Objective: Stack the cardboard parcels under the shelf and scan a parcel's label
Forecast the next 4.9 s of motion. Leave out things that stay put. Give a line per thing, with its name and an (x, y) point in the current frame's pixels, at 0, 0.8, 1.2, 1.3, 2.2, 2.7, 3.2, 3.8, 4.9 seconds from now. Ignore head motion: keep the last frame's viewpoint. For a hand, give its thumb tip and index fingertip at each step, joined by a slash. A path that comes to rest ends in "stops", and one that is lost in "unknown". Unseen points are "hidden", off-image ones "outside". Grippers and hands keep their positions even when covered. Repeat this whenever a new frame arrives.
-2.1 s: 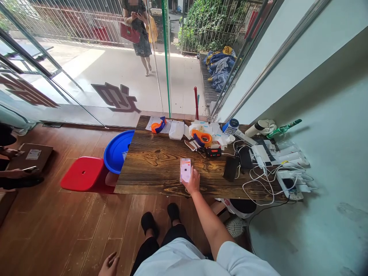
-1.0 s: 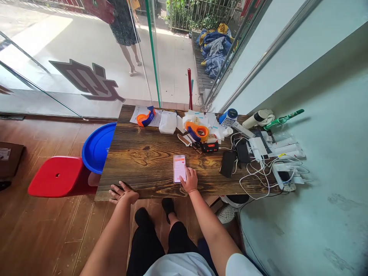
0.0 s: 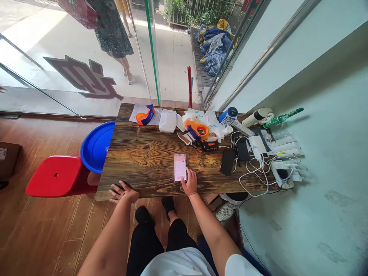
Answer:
right hand: (183, 177)/(187, 167) (185, 178)/(187, 170) (183, 177)/(187, 171) (184, 177)/(187, 171) (180, 170)/(185, 161) stops

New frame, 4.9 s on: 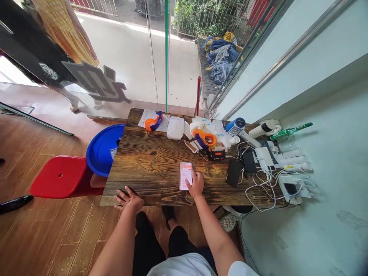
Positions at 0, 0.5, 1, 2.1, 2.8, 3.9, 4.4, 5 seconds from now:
right hand: (186, 179)/(192, 169) (187, 179)/(192, 168) (186, 180)/(194, 169) (194, 169)/(189, 162) (189, 172)/(192, 164) (191, 171)/(193, 164) stops

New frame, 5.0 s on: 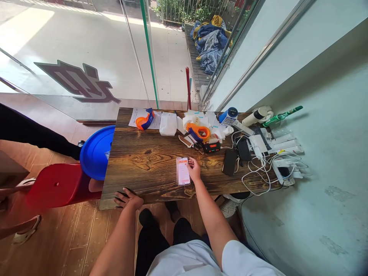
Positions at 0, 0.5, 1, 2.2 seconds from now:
right hand: (187, 163)/(189, 158) (186, 165)/(189, 158) (185, 172)/(188, 158) (183, 164)/(184, 157)

